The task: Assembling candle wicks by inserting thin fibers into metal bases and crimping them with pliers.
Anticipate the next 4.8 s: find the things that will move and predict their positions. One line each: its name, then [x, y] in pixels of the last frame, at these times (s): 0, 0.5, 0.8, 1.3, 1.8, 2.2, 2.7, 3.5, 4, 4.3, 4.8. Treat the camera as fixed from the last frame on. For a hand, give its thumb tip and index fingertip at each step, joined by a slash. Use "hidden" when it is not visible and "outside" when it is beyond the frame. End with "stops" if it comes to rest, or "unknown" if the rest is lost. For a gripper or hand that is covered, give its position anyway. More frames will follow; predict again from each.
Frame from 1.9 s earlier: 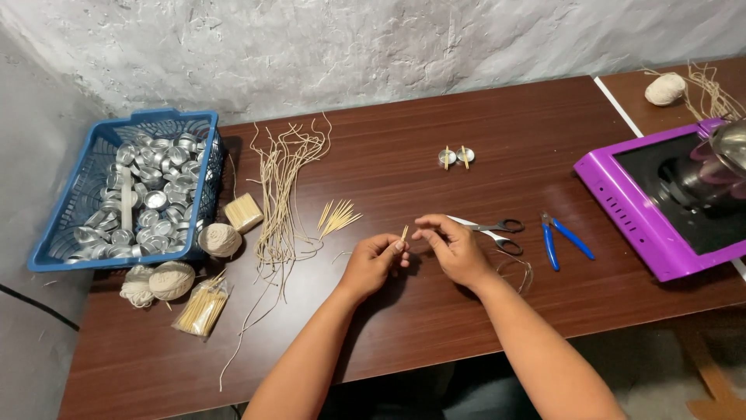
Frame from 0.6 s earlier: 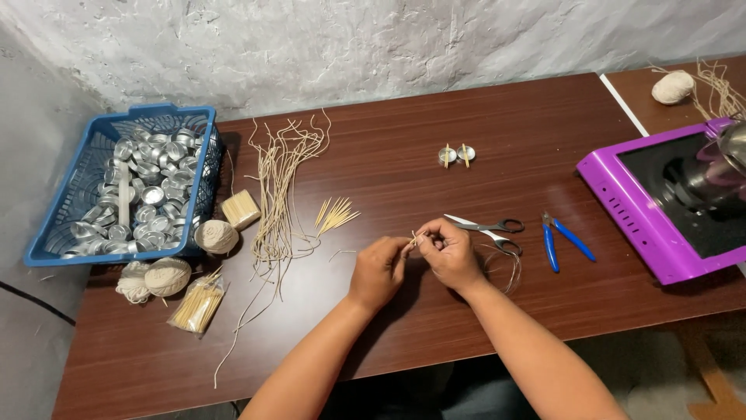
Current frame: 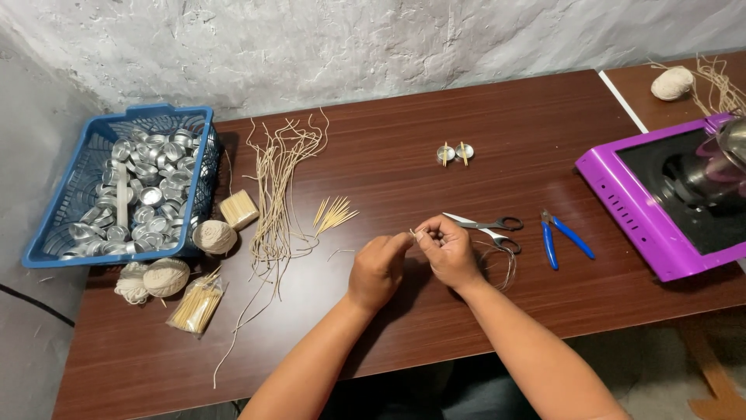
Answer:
small wooden sticks with wick: [414, 234] [414, 232] [411, 234] [404, 235] [407, 235] [408, 236] [411, 237] [407, 237] [410, 239] [410, 240] [412, 249]
coil of thin wire: [498, 265] [497, 265] [497, 261] [501, 255] [501, 252] [505, 252] [507, 259] [505, 260] [505, 259] [505, 259] [504, 250]

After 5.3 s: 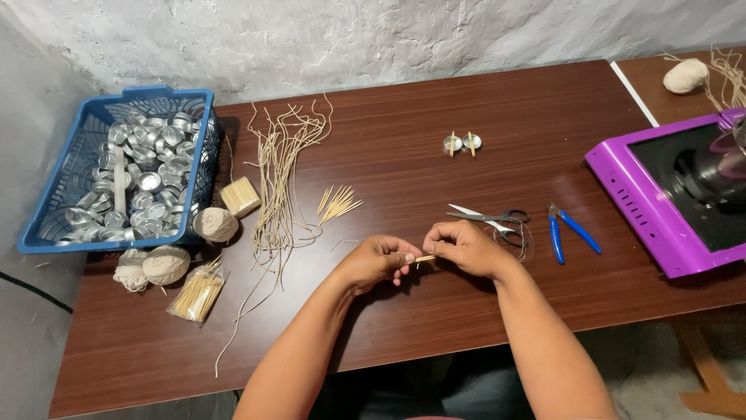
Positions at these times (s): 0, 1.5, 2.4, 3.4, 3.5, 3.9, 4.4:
small wooden sticks with wick: [423, 259] [414, 236] [419, 256] [407, 230] [406, 229] [410, 227] [413, 230]
coil of thin wire: [511, 237] [515, 258] [509, 253] [512, 247] stops
left hand: [414, 258]/[419, 254] [410, 240]/[410, 246] [414, 260]/[413, 265] [401, 235]/[406, 241] [400, 234]/[405, 240] [402, 234]/[406, 236] [405, 233]/[410, 235]
right hand: [424, 250]/[429, 256] [414, 236]/[406, 229] [417, 247]/[414, 248] [432, 228]/[425, 225] [432, 231]/[424, 224] [424, 229]/[425, 232] [420, 227]/[424, 235]

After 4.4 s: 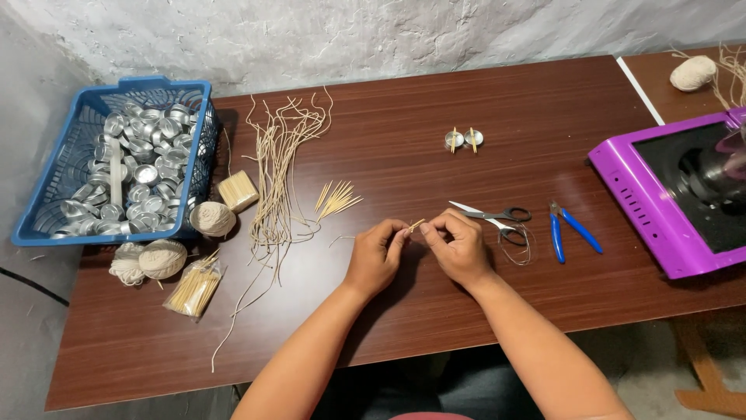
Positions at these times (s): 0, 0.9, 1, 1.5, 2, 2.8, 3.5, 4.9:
small wooden sticks with wick: [415, 226] [413, 224] [415, 224] [422, 227] [419, 227] [408, 226] [411, 229] [404, 241]
coil of thin wire: [514, 243] [518, 244] [517, 244] [516, 245] [518, 246] [512, 241] [514, 240] [510, 268]
left hand: [407, 229]/[412, 231] [404, 230]/[409, 230] [407, 230]/[411, 230] [413, 237]/[413, 232] [410, 233]/[416, 224] [401, 229]/[407, 226] [406, 230]/[413, 230] [402, 243]/[401, 246]
right hand: [422, 223]/[427, 232] [413, 231]/[413, 233] [415, 230]/[416, 233] [415, 229]/[413, 238] [415, 232]/[414, 240] [424, 228]/[420, 224] [419, 237]/[419, 233] [410, 242]/[409, 241]

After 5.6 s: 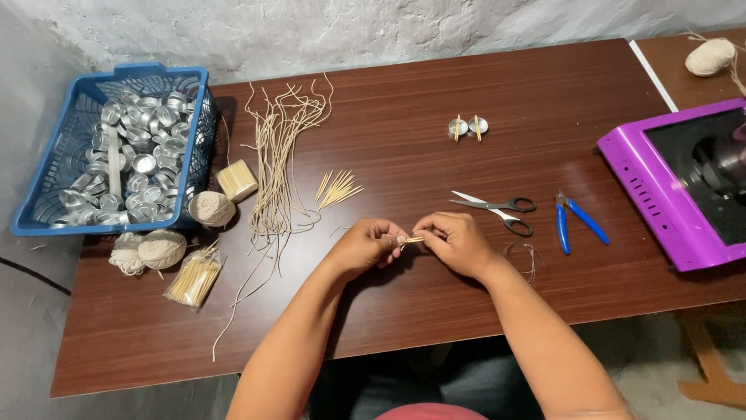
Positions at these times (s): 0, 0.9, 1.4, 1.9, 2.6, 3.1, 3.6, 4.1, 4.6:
small wooden sticks with wick: [411, 240] [408, 230] [409, 246] [412, 234] [408, 222] [415, 247] [411, 222] [417, 227] [417, 236]
coil of thin wire: [521, 261] [511, 258] [510, 259] [508, 257] [501, 256] [507, 251] [501, 252] [504, 250] [497, 248]
left hand: [404, 240]/[407, 241] [403, 230]/[406, 231] [403, 244]/[404, 251] [406, 233]/[409, 234] [399, 221]/[404, 221] [407, 248]/[406, 242] [401, 223]/[399, 216] [410, 229]/[406, 222] [410, 237]/[409, 230]

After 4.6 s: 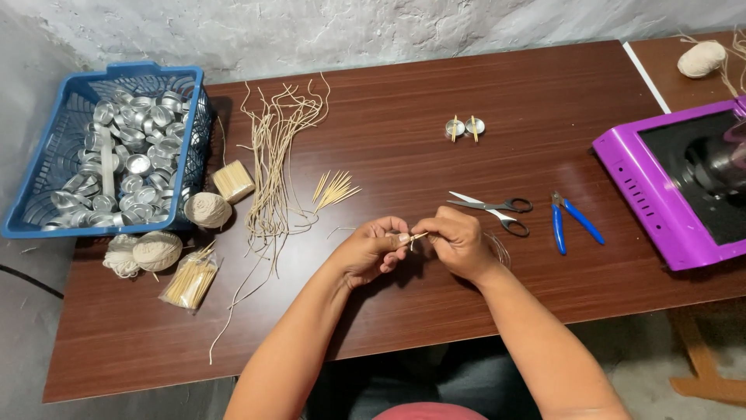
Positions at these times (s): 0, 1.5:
right hand: [424, 227]/[414, 234] [424, 217]/[417, 218]

